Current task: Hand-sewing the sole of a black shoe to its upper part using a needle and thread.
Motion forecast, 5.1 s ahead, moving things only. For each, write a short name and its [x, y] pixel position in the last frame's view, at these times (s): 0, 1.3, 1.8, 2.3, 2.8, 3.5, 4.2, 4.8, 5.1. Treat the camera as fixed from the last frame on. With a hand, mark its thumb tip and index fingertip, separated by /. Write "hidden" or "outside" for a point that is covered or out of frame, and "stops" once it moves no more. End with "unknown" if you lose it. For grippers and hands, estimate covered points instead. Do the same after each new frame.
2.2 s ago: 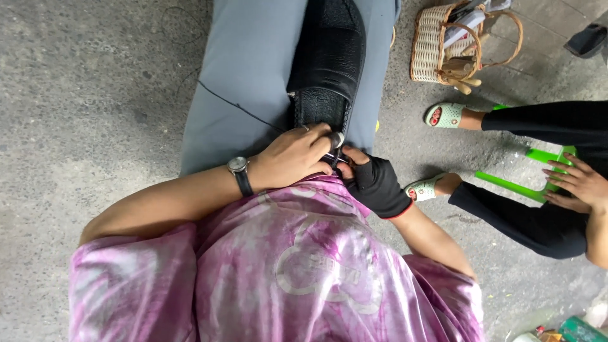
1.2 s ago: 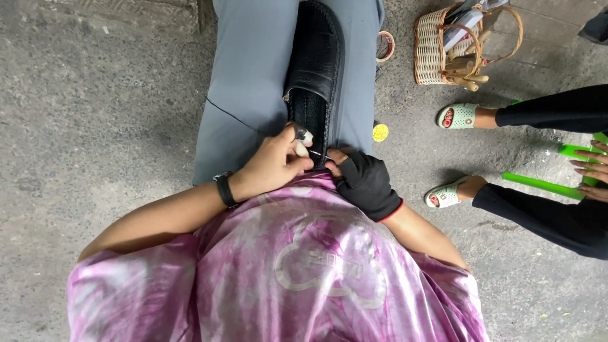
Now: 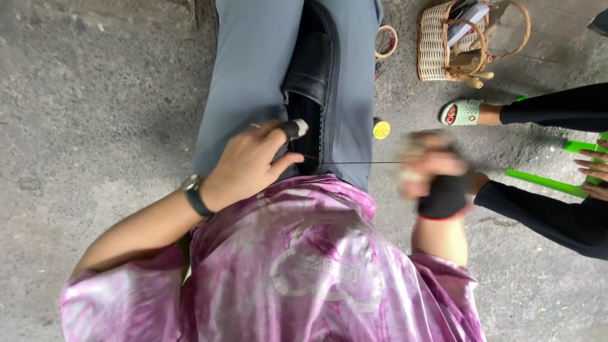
black leather slide sandal: [311, 84] [310, 83] [312, 85] [314, 89] [321, 83] [361, 77] [320, 86] [318, 90] [316, 92]
wooden-handled sewing awl: [423, 166] [353, 158] [350, 168] [389, 168] [341, 128] [402, 127] [353, 136] [357, 165] [339, 159]
black thread: [359, 162] [325, 146] [317, 159] [269, 139] [285, 136] [312, 146] [241, 126] [234, 130] [231, 134]
left hand: [310, 162]/[290, 150] [315, 169]/[298, 164] [322, 173]/[284, 159] [249, 108]/[234, 114] [264, 116]/[255, 62] [330, 173]/[313, 129] [323, 171]/[311, 138] [328, 167]/[318, 161] [323, 161]/[304, 158]
right hand: [432, 155]/[438, 152] [332, 154]/[327, 148] [333, 161]/[327, 161] [364, 169]/[359, 167] [318, 128]/[343, 84] [388, 135]/[394, 84] [336, 137]/[347, 100] [344, 172]/[348, 146] [319, 163]/[338, 126]

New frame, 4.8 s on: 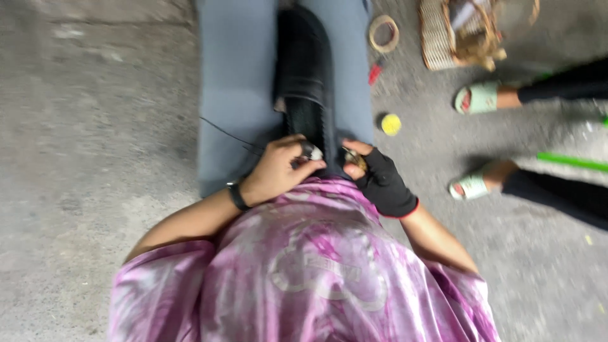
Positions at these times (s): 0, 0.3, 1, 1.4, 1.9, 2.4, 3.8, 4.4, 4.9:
black leather slide sandal: [305, 87] [303, 90] [305, 92] [306, 91] [303, 95] [302, 93] [300, 90] [311, 83] [324, 81]
wooden-handled sewing awl: [356, 160] [338, 155] [344, 147] [345, 145] [344, 145] [343, 144] [343, 139] stops
black thread: [230, 135] [222, 143] [222, 147] [221, 146] [221, 148] [221, 144] [224, 139] hidden hidden
left hand: [325, 163]/[315, 159] [318, 157]/[300, 156] [320, 158]/[305, 153] [322, 159]/[306, 152] [321, 158]/[303, 152] [320, 158]/[303, 149] [316, 151]/[306, 142] unknown
right hand: [344, 167]/[346, 141] [319, 160]/[334, 122] [331, 145]/[337, 121] [328, 144]/[337, 118] [327, 146]/[335, 121] [328, 142]/[337, 117] [326, 140]/[336, 114] [321, 143]/[326, 116] [322, 140]/[331, 111]

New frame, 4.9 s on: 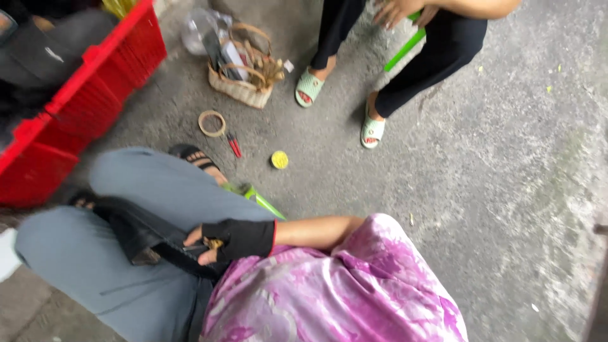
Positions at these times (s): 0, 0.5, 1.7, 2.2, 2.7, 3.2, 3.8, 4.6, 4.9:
black leather slide sandal: [147, 237] [151, 244] [151, 245] [153, 245] [141, 246] [147, 246] [145, 250] [141, 256] [156, 245]
wooden-handled sewing awl: [211, 244] [212, 243] [185, 244] [184, 245] [162, 256] [175, 260] [181, 248] [215, 255] [215, 256]
black thread: hidden [118, 296] [120, 320] [132, 317] hidden hidden hidden outside [125, 341]
right hand: [198, 260]/[183, 238] [201, 258]/[187, 246] [172, 252]/[152, 226] [168, 254]/[149, 227] [170, 265]/[145, 240] [172, 264]/[151, 236] [173, 265]/[151, 237] [223, 254]/[201, 267] [223, 251]/[200, 269]

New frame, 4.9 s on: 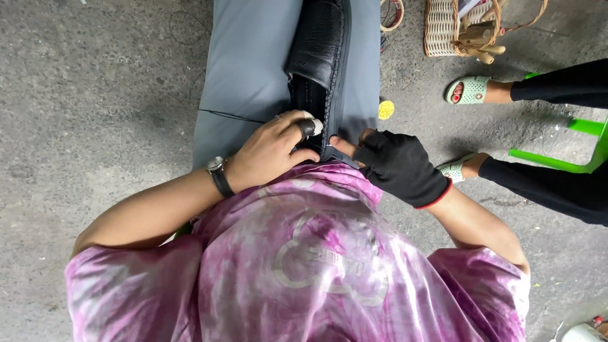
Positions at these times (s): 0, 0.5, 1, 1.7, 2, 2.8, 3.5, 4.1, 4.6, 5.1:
wooden-handled sewing awl: [355, 147] [354, 148] [345, 144] [362, 148] [360, 148] [345, 145] [346, 145] [374, 162] [338, 160] [343, 152]
black thread: [233, 117] [234, 117] [227, 117] [226, 143] [221, 106] [229, 114] [209, 150] [227, 137] [226, 138] [258, 99]
left hand: [322, 157]/[309, 128] [330, 155]/[313, 133] [326, 158]/[305, 151] [324, 147]/[321, 133] [303, 129]/[313, 120] [334, 157]/[311, 136] [317, 152]/[315, 129] [330, 154]/[313, 146] [323, 165]/[315, 126] [209, 57]/[200, 26]
right hand: [363, 151]/[335, 141] [363, 154]/[331, 138] [348, 154]/[339, 133] [371, 158]/[346, 138] [364, 156]/[341, 140] [340, 149]/[331, 137] [341, 155]/[334, 136] [364, 168]/[353, 150] [323, 162]/[324, 158] [469, 114]/[462, 117]

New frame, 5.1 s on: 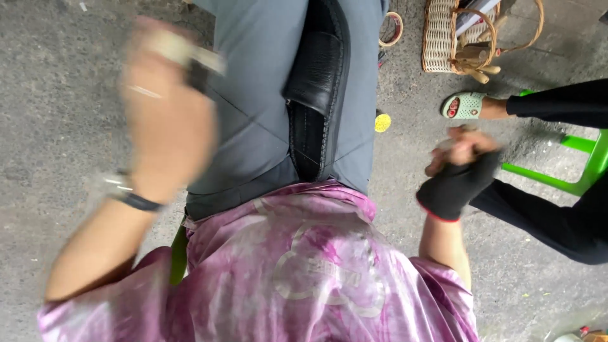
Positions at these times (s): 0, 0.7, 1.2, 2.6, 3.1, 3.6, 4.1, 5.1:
wooden-handled sewing awl: [337, 173] [342, 162] [353, 179] [360, 170] [353, 168] [352, 167] [345, 161] [356, 163]
black thread: [255, 122] [226, 136] hidden [244, 102] [242, 101] [239, 98] [237, 96] [236, 102]
left hand: [208, 82]/[199, 53] [318, 176]/[303, 156] [318, 165]/[309, 158] [323, 172]/[304, 151] [323, 172]/[302, 155] [325, 172]/[305, 153] [329, 175]/[315, 153] [334, 179]/[341, 129]
right hand: [459, 142]/[453, 144] [337, 175]/[332, 163] [340, 192]/[342, 173] [370, 173]/[340, 158] [360, 170]/[332, 157] [354, 175]/[329, 153] [347, 167]/[332, 148] [352, 170]/[345, 154]

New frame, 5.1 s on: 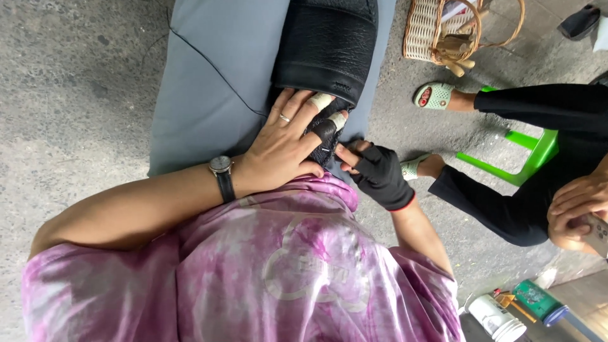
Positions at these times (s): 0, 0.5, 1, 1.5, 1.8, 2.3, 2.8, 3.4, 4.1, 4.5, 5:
black leather slide sandal: [323, 71] [321, 69] [323, 70] [317, 64] [322, 73] [314, 75] [309, 59] [338, 68] [331, 76] [333, 81] [309, 76]
wooden-handled sewing awl: [348, 157] [345, 160] [339, 161] [336, 164] [339, 163] [333, 162] hidden hidden [360, 179] [380, 163] [317, 147]
black thread: [228, 85] [228, 85] [228, 85] [221, 77] [232, 86] [230, 84] hidden hidden [241, 79] [291, 126] hidden
left hand: [325, 174]/[340, 121] [323, 178]/[332, 124] [321, 181]/[330, 123] [327, 171]/[299, 162] [324, 180]/[311, 170] [306, 159]/[306, 138] [301, 152]/[291, 128] [336, 179]/[321, 150] [331, 181]/[328, 149] [285, 107]/[256, 128] [298, 176]/[314, 121]
right hand: [343, 164]/[338, 147] [345, 164]/[333, 148] [335, 164]/[328, 147] [337, 165]/[329, 146] [340, 166]/[331, 148] [332, 169]/[325, 150] [358, 182]/[343, 136] [392, 192]/[380, 164] [345, 172]/[342, 168] [365, 164]/[361, 143] [325, 160]/[308, 133]

